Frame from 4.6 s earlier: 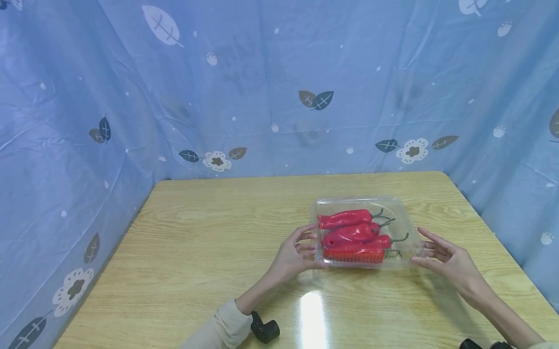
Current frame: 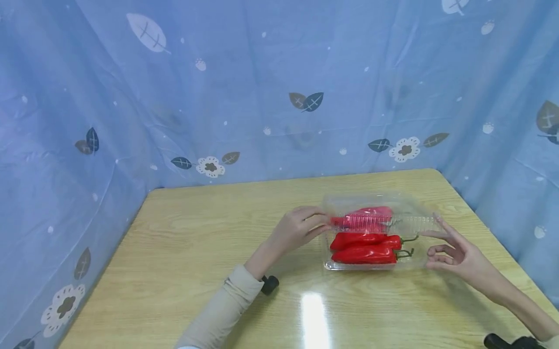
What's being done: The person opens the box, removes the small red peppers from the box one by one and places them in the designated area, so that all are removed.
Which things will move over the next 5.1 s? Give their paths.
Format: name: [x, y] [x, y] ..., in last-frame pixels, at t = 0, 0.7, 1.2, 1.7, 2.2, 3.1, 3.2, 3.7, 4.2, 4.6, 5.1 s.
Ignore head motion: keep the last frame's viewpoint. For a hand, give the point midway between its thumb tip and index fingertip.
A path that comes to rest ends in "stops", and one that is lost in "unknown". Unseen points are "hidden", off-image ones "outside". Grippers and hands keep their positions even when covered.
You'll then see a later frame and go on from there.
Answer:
clear plastic clamshell box: [376, 234] [380, 226] [389, 233] stops
small red pepper: [365, 215] [365, 215] [365, 215] [365, 215] [365, 215] [365, 215] [365, 215] [401, 232] [396, 230] [389, 221] [359, 213]
left hand: [332, 226] [329, 179] [336, 194] [335, 192] [341, 189] [406, 225] [406, 228] [412, 234] [413, 234] [403, 221] [368, 205]
right hand: [435, 241] [432, 260] [450, 274] [451, 272] [452, 271] [453, 273] [452, 272] [452, 275] [452, 274] stops

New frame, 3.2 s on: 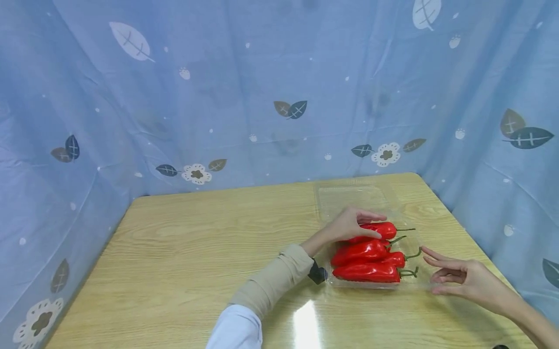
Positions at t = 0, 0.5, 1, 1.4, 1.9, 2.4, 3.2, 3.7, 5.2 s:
small red pepper: [368, 232] [371, 234] [369, 232] [364, 223] [338, 215] [299, 227] [295, 202] [295, 207] [297, 209]
left hand: [387, 229] [393, 235] [394, 236] [384, 223] [351, 208] [310, 212] [297, 187] [297, 193] [292, 192]

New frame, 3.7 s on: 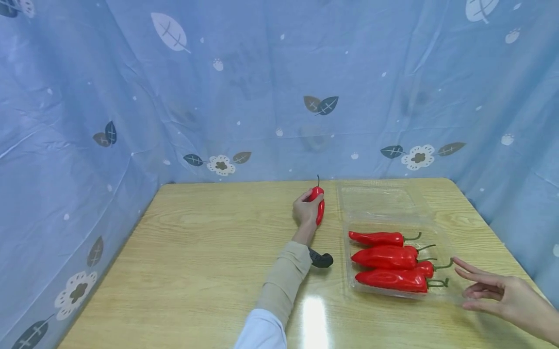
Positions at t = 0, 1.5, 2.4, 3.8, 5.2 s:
left hand: [320, 192] [315, 190] [316, 206] [411, 257] [414, 258]

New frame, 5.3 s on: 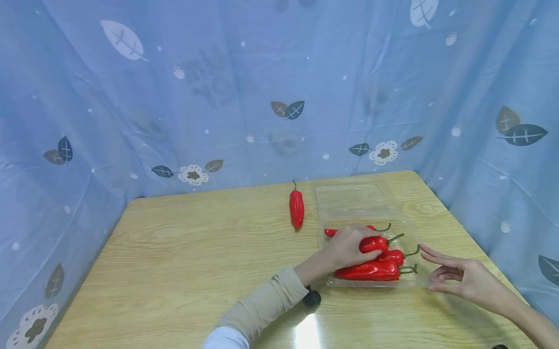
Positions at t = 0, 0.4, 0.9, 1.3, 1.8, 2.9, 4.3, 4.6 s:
small red pepper: [363, 247] [363, 249] [357, 232] [352, 228] [320, 235] [275, 221] [274, 208] [275, 209]
left hand: [385, 246] [385, 250] [379, 228] [372, 223] [339, 228] [278, 204] [276, 193] [277, 194]

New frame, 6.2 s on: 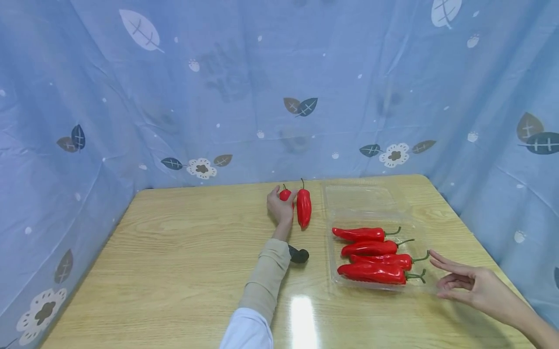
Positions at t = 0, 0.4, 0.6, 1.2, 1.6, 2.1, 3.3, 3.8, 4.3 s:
left hand: [288, 188] [283, 186] [279, 186] [284, 195] [302, 209] [325, 227] [403, 266] [413, 276] [413, 279]

